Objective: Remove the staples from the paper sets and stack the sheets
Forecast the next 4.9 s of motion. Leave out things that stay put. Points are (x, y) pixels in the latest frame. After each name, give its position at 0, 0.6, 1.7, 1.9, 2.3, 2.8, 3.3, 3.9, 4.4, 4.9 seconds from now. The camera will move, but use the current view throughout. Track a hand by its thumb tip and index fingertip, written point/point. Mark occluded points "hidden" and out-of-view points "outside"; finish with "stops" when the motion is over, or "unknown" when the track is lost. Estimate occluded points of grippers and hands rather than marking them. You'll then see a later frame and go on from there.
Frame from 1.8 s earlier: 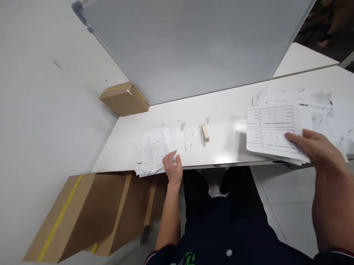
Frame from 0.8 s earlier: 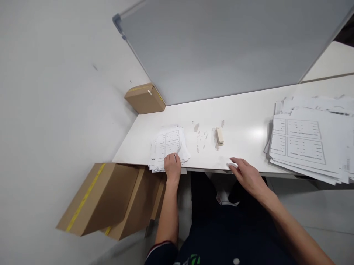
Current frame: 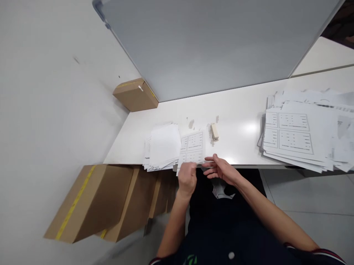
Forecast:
printed form sheet: (191, 149) (217, 166) (214, 166) (216, 165) hidden hidden hidden hidden hidden hidden
blank white sheet: (165, 145) (165, 145) (166, 142) (169, 146) (214, 164) (217, 163) (219, 142) (214, 141) (223, 148) (238, 168)
left hand: (195, 168)/(198, 166) (178, 158)/(173, 151) (172, 151)/(173, 152) (180, 158)/(180, 156) (225, 189)/(229, 187) (199, 165)/(196, 158) (204, 143)/(202, 144) (201, 142)/(200, 139) (209, 151)/(209, 149) (209, 143)/(208, 138)
right hand: (212, 157)/(204, 161) (227, 168)/(223, 167) (224, 169)/(218, 164) (225, 168)/(219, 164) (226, 166)/(220, 166) (229, 171)/(225, 169) (231, 148)/(227, 140) (235, 145)/(230, 143) (246, 146)/(240, 149) (248, 163)/(244, 163)

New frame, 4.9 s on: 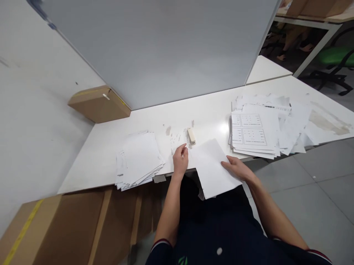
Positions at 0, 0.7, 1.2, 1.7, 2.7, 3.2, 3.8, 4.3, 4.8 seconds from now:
blank white sheet: (215, 168) (214, 160) (214, 158) (255, 127) stops
blank white sheet: (141, 155) (141, 155) (141, 155) (141, 155) (139, 155) (182, 160) (193, 159) (195, 160) (189, 146)
printed form sheet: hidden hidden hidden hidden hidden (136, 161) (138, 157) (178, 158) (184, 164)
left hand: (186, 149)/(186, 143) (188, 147)/(190, 138) (186, 149)/(191, 139) (179, 162)/(179, 155) (150, 160)/(149, 159) (195, 182)/(195, 179) (155, 166)/(155, 164) (191, 178)/(194, 175) (167, 169)/(168, 165)
right hand: (222, 161)/(219, 163) (223, 156)/(219, 156) (222, 154)/(220, 155) (270, 126)/(273, 125) (199, 160)/(199, 163) (190, 163)/(188, 167) (201, 163)/(199, 164) (197, 159)/(193, 163) (201, 164)/(196, 160)

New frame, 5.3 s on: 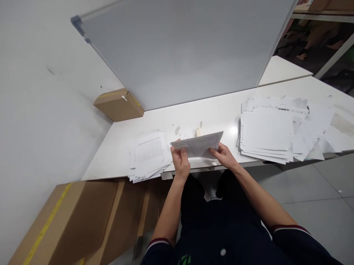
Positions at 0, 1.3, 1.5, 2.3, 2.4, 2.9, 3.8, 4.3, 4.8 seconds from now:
printed form sheet: (197, 145) (199, 148) (207, 153) (219, 161) (219, 161) (223, 158) (267, 134) stops
sheet with faint table: (149, 152) (149, 152) (149, 152) (149, 152) (149, 152) (149, 152) (149, 152) (175, 154) (203, 157)
left hand: (183, 149)/(182, 144) (188, 152)/(189, 152) (184, 148)/(184, 146) (193, 147)/(197, 138) (193, 148)/(198, 139) (193, 148)/(197, 138) (161, 163)/(157, 160) (183, 175)/(184, 170) (167, 167)/(163, 162)
right hand: (210, 149)/(206, 143) (222, 147)/(220, 149) (219, 152)/(219, 156) (226, 160)/(222, 160) (225, 160)/(222, 160) (231, 159)/(227, 157) (223, 153)/(222, 147) (192, 159)/(187, 160) (209, 162)/(206, 159)

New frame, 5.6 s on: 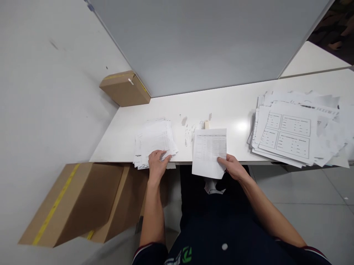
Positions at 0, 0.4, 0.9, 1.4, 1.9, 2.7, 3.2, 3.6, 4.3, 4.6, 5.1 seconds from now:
sheet with faint print: (154, 140) (154, 140) (175, 138) (208, 151) (207, 130) (206, 137) (209, 138) (205, 143) (220, 157) (225, 161) (225, 154)
left hand: (170, 156)/(166, 152) (170, 155)/(166, 151) (185, 162)/(187, 159) (210, 169)/(209, 162) (188, 139)/(181, 127) (191, 138)/(191, 135) (189, 138)/(179, 129) (197, 147)/(197, 142) (194, 142)/(194, 141) (203, 144)/(202, 137) (202, 142)/(204, 132)
right hand: (217, 158)/(213, 153) (217, 158)/(213, 153) (218, 156)/(213, 152) (217, 158)/(214, 153) (220, 145)/(214, 139) (216, 143)/(213, 138) (228, 136)/(224, 139) (232, 138)/(225, 141) (228, 157)/(227, 162) (233, 164)/(227, 164) (231, 158)/(227, 157)

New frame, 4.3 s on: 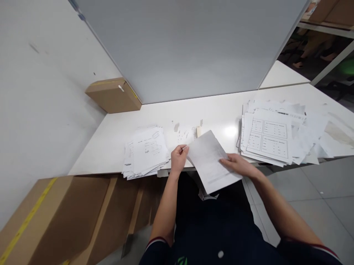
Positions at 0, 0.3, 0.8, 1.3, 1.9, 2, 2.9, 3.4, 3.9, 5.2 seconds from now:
sheet with faint print: (213, 161) (218, 165) (217, 158) (218, 158) (268, 135) stops
stamped sheet: (148, 150) (148, 150) (148, 150) (148, 150) (148, 150) (148, 150) (184, 151) (203, 152) (203, 153) hidden
printed form sheet: hidden hidden hidden hidden hidden hidden (145, 151) (145, 151) (146, 150) (202, 152)
left hand: (188, 148)/(188, 146) (196, 149)/(195, 142) (195, 147)/(197, 137) (194, 147)/(198, 137) (169, 159)/(165, 153) (167, 160)/(161, 154) (191, 176)/(193, 173) (166, 160)/(161, 157) (165, 160)/(164, 160) (203, 165)/(198, 158)
right hand: (221, 160)/(220, 166) (225, 168)/(220, 168) (223, 161)/(219, 161) (225, 160)/(221, 159) (284, 137)/(286, 137) (288, 138)/(294, 131) (195, 158)/(188, 162) (210, 156)/(207, 156) (210, 157)/(207, 156) (212, 158)/(208, 154)

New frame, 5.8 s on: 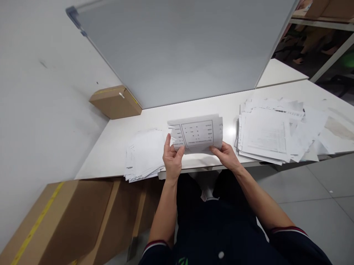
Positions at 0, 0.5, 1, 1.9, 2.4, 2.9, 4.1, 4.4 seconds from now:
printed form sheet: (195, 134) (200, 143) (196, 142) (197, 150) (212, 168) (215, 163) (266, 133) (265, 137)
left hand: (183, 147)/(169, 135) (188, 148)/(187, 143) (181, 148)/(169, 138) (189, 153)/(190, 151) (192, 152)/(189, 144) (193, 150)/(190, 141) (181, 153)/(182, 146) (163, 161)/(160, 154)
right hand: (211, 148)/(207, 143) (209, 149)/(206, 144) (213, 142)/(209, 143) (217, 143)/(212, 146) (217, 163)/(213, 166) (219, 162)/(216, 161) (273, 134)/(273, 134) (284, 135)/(298, 126)

